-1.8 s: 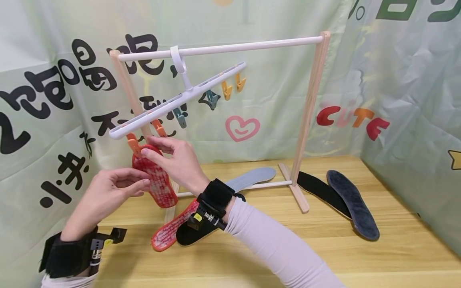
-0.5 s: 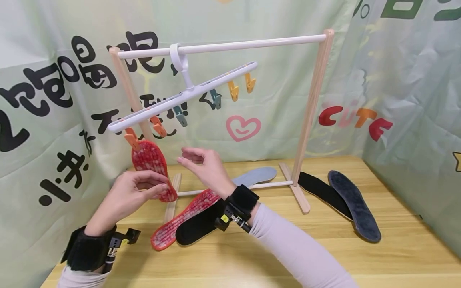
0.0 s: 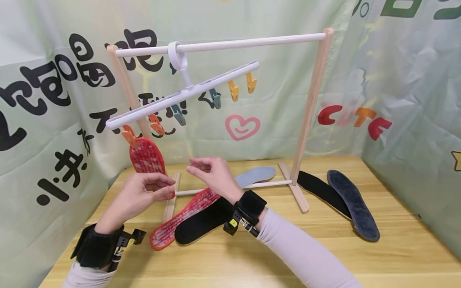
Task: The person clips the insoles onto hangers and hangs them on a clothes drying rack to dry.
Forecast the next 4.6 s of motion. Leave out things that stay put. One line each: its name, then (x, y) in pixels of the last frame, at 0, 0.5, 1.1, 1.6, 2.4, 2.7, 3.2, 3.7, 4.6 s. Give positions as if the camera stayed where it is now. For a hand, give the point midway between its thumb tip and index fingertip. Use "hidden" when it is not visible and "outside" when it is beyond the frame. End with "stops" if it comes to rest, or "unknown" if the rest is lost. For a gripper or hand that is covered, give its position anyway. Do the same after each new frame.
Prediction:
black insole: (205, 220) (205, 220) (205, 220) (205, 220) (205, 220) (205, 220) (205, 220) (218, 220) (218, 219)
left hand: (176, 189) (181, 190) (193, 192) (199, 193) (208, 194) (208, 196) (210, 199) (210, 201) (214, 208)
right hand: (191, 165) (202, 172) (213, 184) (222, 197) (231, 211) (233, 214) (241, 214) (242, 217) (243, 219)

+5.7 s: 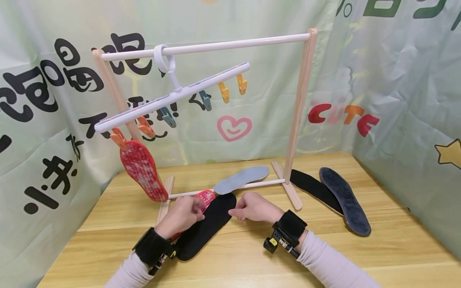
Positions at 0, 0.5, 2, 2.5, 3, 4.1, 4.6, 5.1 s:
black insole: (207, 226) (206, 227) (216, 236) (216, 235) (215, 234) (215, 233) stops
left hand: (208, 215) (207, 215) (213, 223) (212, 223) (211, 221) stops

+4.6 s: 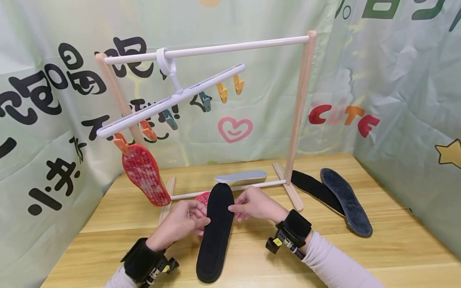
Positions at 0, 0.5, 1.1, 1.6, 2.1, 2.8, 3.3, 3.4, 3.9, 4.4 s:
black insole: (216, 232) (216, 230) (216, 229) (217, 232) (217, 231) (216, 228) (216, 223) (216, 222) (214, 217) (209, 210)
left hand: (211, 221) (211, 221) (211, 218) (212, 220) (211, 220) (211, 218) (209, 216) (209, 216) (208, 213) (201, 207)
right hand: (235, 214) (235, 213) (233, 210) (234, 210) (234, 209) (233, 207) (231, 205) (231, 205) (228, 201) (220, 194)

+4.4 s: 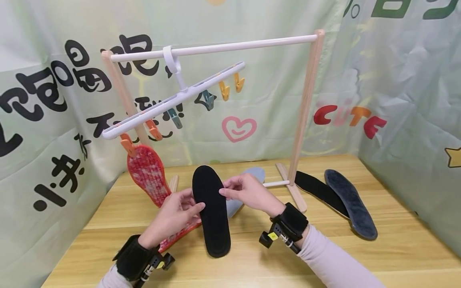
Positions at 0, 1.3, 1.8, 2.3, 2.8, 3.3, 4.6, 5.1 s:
black insole: (212, 210) (197, 190) (192, 186) (189, 186) (185, 184) (181, 182) stops
left hand: (205, 206) (192, 189) (186, 186) (181, 184) (177, 182) (172, 180) stops
right hand: (224, 194) (203, 164) (186, 148) (167, 134) (155, 124) (146, 122) stops

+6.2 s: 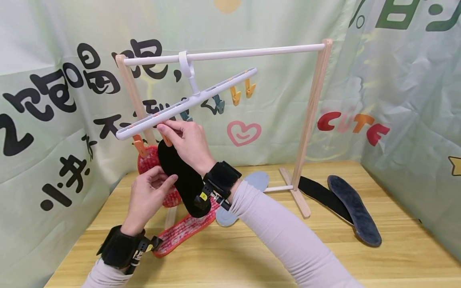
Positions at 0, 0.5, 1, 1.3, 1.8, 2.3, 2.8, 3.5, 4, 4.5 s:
black insole: (184, 179) (184, 177) (183, 176) (184, 175) (184, 174) (183, 172) (184, 168) stops
left hand: (177, 178) (178, 177) (178, 178) (178, 177) (178, 177) (176, 177) (176, 177) (182, 181) (187, 184) (191, 188)
right hand: (159, 127) (159, 126) (159, 128) (161, 128) (165, 129) (174, 133) (180, 138) (192, 143) (199, 150) (204, 163)

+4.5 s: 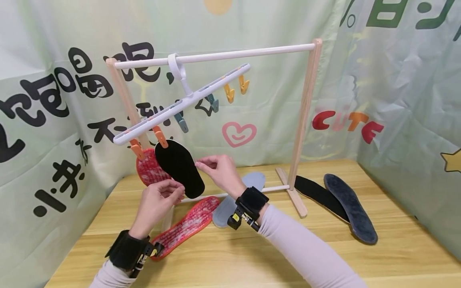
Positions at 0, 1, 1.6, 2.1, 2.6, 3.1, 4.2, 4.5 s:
red patterned insole: (186, 227) (186, 227) (186, 227) (186, 227) (191, 220) stops
left hand: (186, 190) (192, 194) (195, 198) (198, 200) (196, 202) (195, 204) (198, 209) (198, 208)
right hand: (199, 164) (202, 191) (205, 204) (207, 208) (212, 211) (214, 212) stops

